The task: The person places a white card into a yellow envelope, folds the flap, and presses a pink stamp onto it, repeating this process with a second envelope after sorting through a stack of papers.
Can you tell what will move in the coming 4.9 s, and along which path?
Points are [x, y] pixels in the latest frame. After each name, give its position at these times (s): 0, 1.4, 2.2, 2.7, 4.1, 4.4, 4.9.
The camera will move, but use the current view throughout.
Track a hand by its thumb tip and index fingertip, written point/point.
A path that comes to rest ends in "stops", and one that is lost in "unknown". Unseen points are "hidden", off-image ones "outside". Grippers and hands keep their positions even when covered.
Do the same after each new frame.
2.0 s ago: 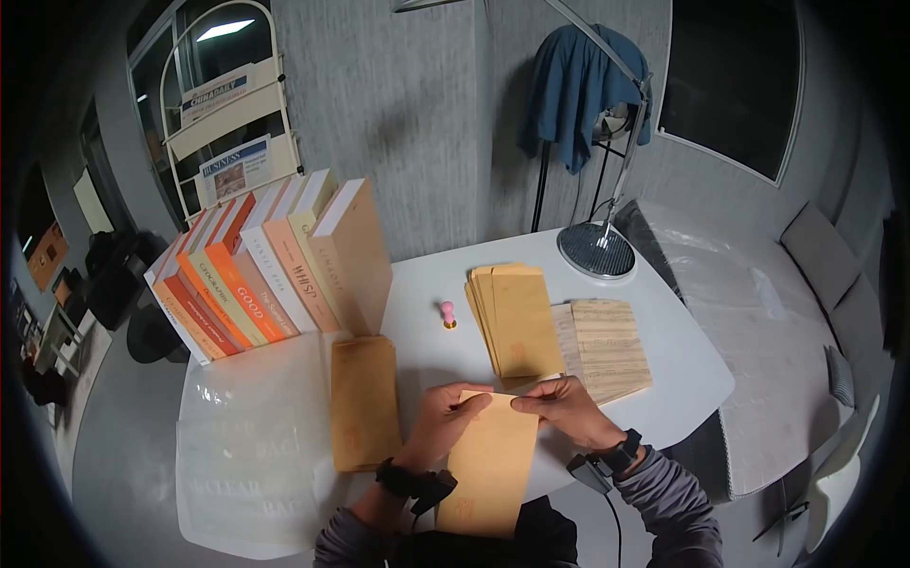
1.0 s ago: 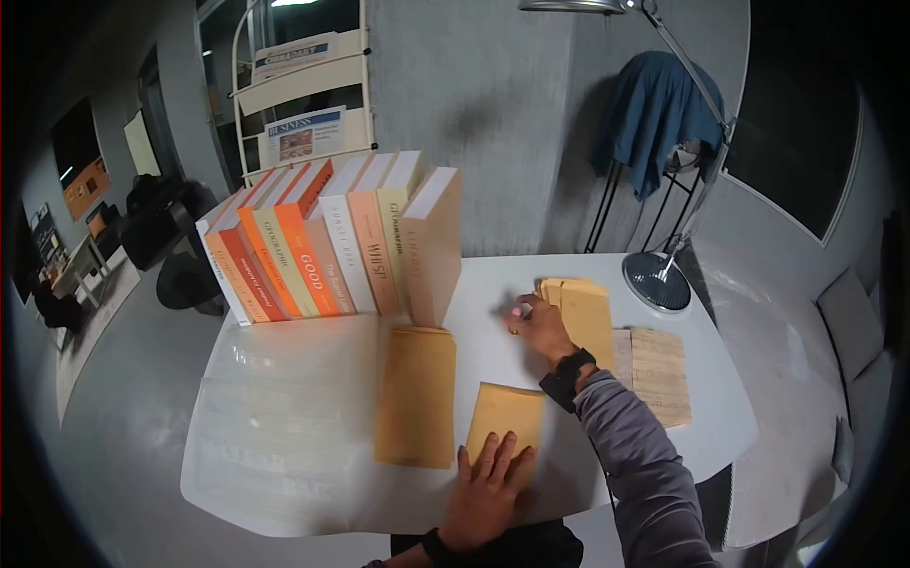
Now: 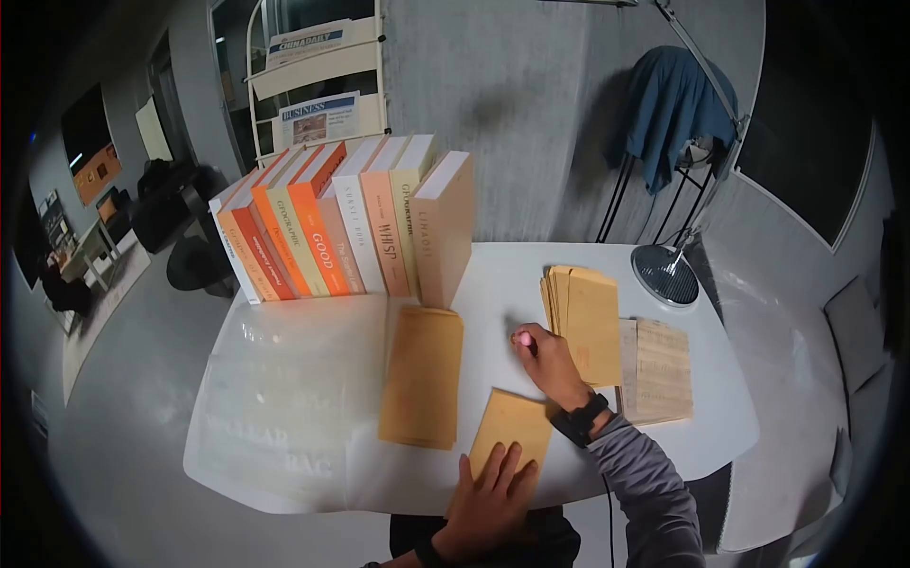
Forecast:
yellow envelope: [508, 443] [424, 381] stops
cream sheet of music: [663, 369] [663, 369] [661, 374] [671, 368] [594, 397] [595, 399] [594, 390]
white paper printed on one side: [628, 366] [628, 366] [628, 366] [628, 366] [650, 372] [658, 369] [673, 369]
left hand: [529, 510]/[529, 465] [513, 469]/[516, 409] [554, 404]/[556, 396] [586, 406]/[590, 402] [576, 398]/[582, 396] stops
right hand: [522, 343]/[520, 336] [587, 367]/[625, 331] [666, 378]/[695, 369] [690, 362]/[686, 368] [671, 375]/[675, 382] [690, 370]/[688, 373] [698, 372]/[697, 369]

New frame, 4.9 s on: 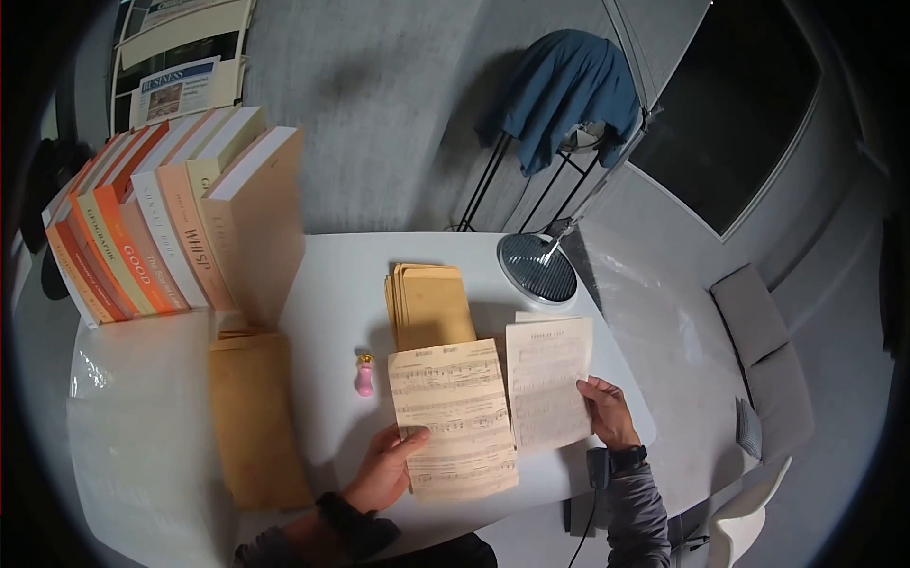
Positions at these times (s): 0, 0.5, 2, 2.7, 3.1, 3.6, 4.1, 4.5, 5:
cream sheet of music: [454, 420] [459, 449] [460, 457] hidden hidden hidden hidden hidden hidden
white paper printed on one side: [550, 383] [487, 390] [473, 407] [457, 453] [460, 455] [465, 452] [441, 420] [436, 414] [441, 419]
yellow envelope: [434, 311] [434, 311] [434, 311] [434, 311] [434, 311] [434, 311] [434, 311] [434, 331] [428, 477]
left hand: [426, 435]/[438, 423] [429, 439]/[436, 430] [435, 449]/[440, 429] [394, 421]/[422, 406] [431, 460]/[440, 435] [435, 457]/[434, 440] [409, 430]/[415, 413] stops
right hand: [581, 384]/[579, 381] [530, 419]/[525, 414] [499, 440]/[495, 428] [497, 447]/[500, 432] [481, 471]/[494, 456] [475, 470]/[476, 460] [467, 424]/[465, 391] [452, 417]/[446, 389] [435, 515]/[439, 497]

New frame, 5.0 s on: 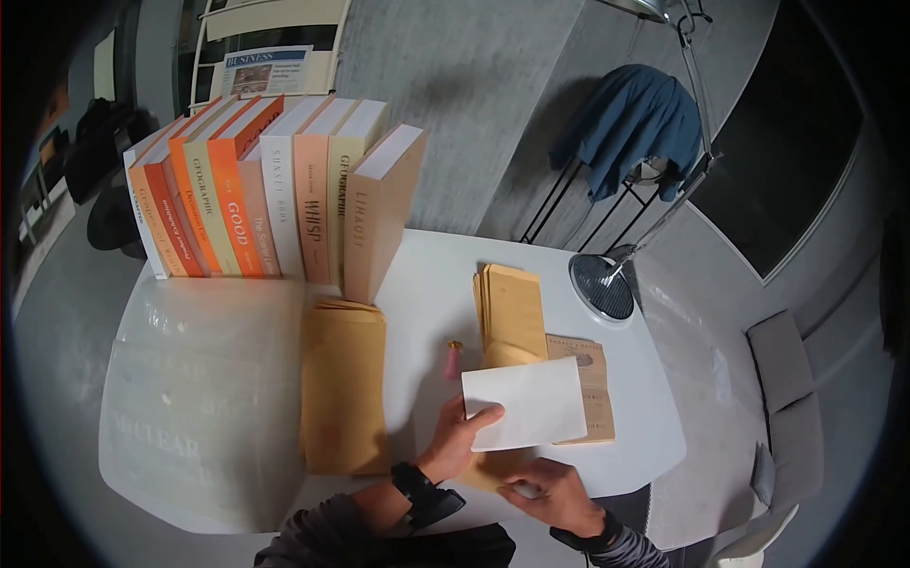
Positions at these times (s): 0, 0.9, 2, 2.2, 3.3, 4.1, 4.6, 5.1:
white paper printed on one side: [525, 403] [597, 465] [599, 480] [599, 481] [600, 481] [589, 478] [587, 490] [587, 486]
yellow envelope: [500, 457] [523, 440] [521, 496] [517, 492] [507, 487] stops
left hand: [500, 410]/[502, 393] [535, 466]/[530, 406] [499, 534]/[535, 468] [507, 527]/[533, 457] [504, 522]/[527, 442] [506, 521]/[522, 456] [505, 523]/[524, 458] [506, 526]/[529, 448]
right hand: [506, 490]/[513, 474] [613, 483]/[596, 475] [609, 492]/[600, 488] [608, 493]/[599, 489] [617, 490]/[604, 487] [607, 485]/[596, 480] [609, 497]/[598, 494] [609, 492]/[597, 491]

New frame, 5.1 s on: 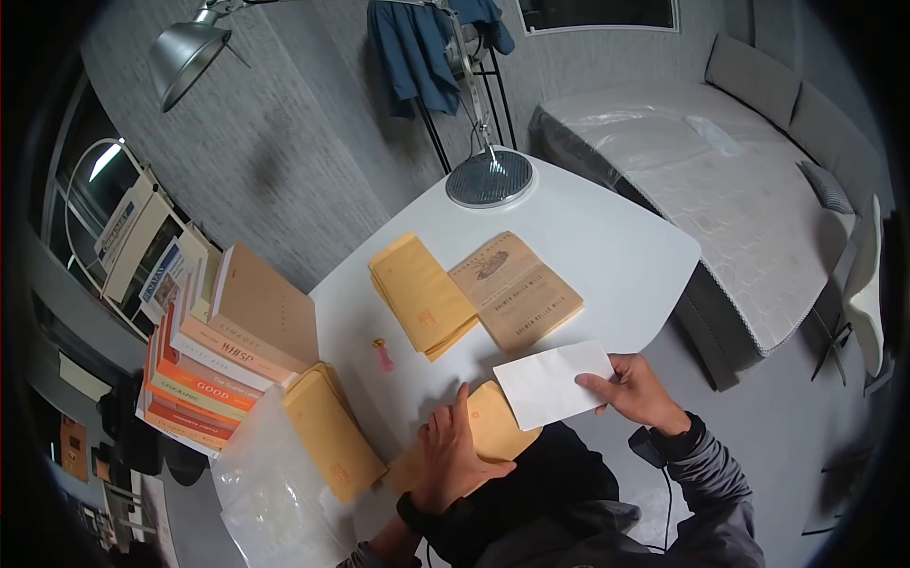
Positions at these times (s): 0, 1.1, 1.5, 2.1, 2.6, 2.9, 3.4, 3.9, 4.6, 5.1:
white paper printed on one side: [555, 385] [547, 385] [543, 386] [521, 389] hidden hidden hidden hidden hidden hidden
yellow envelope: [466, 440] [462, 445] [462, 445] [458, 435] [430, 431] [415, 392] [373, 381] [361, 382] [425, 440] [422, 435]
left hand: [509, 464]/[463, 388] [508, 458]/[468, 396] [511, 458]/[471, 395] [517, 446]/[467, 387] [495, 423]/[423, 371] [475, 423]/[364, 373] [440, 397]/[337, 367] [429, 402]/[327, 369] [392, 399]/[374, 366] [383, 398]/[376, 380]
right hand: [581, 378]/[578, 379] [571, 374]/[575, 380] [561, 372]/[567, 378] [540, 394]/[540, 389] [486, 407]/[475, 392] [444, 366]/[434, 350] [372, 375]/[367, 356] [363, 370]/[349, 344] [426, 367]/[419, 360] [398, 349]/[394, 344]

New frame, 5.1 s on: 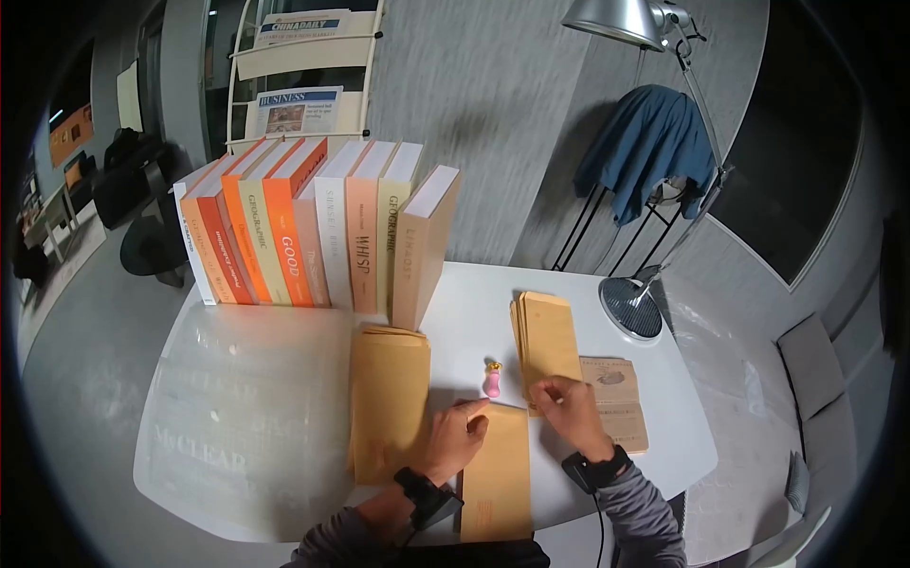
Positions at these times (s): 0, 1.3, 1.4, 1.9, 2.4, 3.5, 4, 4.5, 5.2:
pink stamp with brass base: [492, 379] [494, 409] [486, 413] [541, 409] [556, 415] stops
yellow envelope: [496, 473] [497, 472] [497, 472] [499, 468] [507, 468] [417, 409] [407, 404] [408, 409] [413, 419]
left hand: [486, 421]/[488, 400] [464, 410]/[472, 400] [463, 410]/[472, 401] [469, 411]/[475, 400] [482, 412]/[487, 397] [380, 345]/[378, 325] [392, 432]/[375, 387] [414, 446]/[390, 390] [427, 495]/[408, 419]
right hand: [540, 394]/[537, 386] [492, 414]/[492, 406] [486, 417]/[486, 408] [535, 415]/[541, 409] [550, 425]/[562, 404] [465, 444]/[472, 418] [436, 420]/[440, 413] [433, 414]/[440, 400] [429, 364]/[440, 344]

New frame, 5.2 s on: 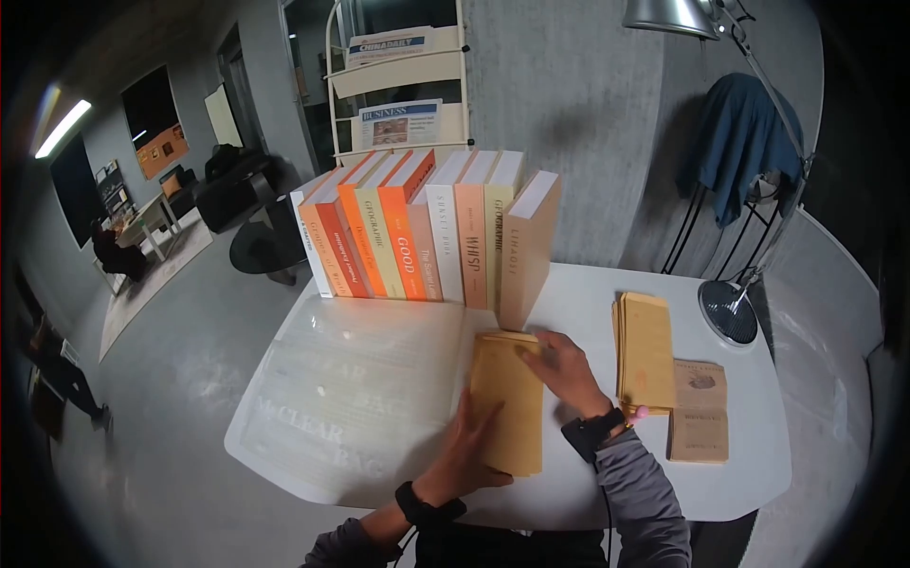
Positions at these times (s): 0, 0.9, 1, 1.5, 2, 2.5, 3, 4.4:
pink stamp with brass base: [637, 415] [637, 415] [637, 415] [637, 415] [637, 415] [637, 415] [637, 415] [586, 334]
left hand: [508, 479]/[502, 404] [509, 472]/[485, 399] [507, 470]/[481, 397] [515, 470]/[489, 416] [503, 448]/[505, 430] [612, 482]/[618, 452] [624, 453]/[628, 449] [611, 447]/[618, 445]
right hand: [528, 355]/[540, 338] [523, 361]/[526, 341] [516, 368]/[522, 341] [518, 437]/[523, 401] [530, 487]/[523, 462] [644, 493]/[640, 480] [706, 423]/[703, 414] [586, 333]/[590, 329]

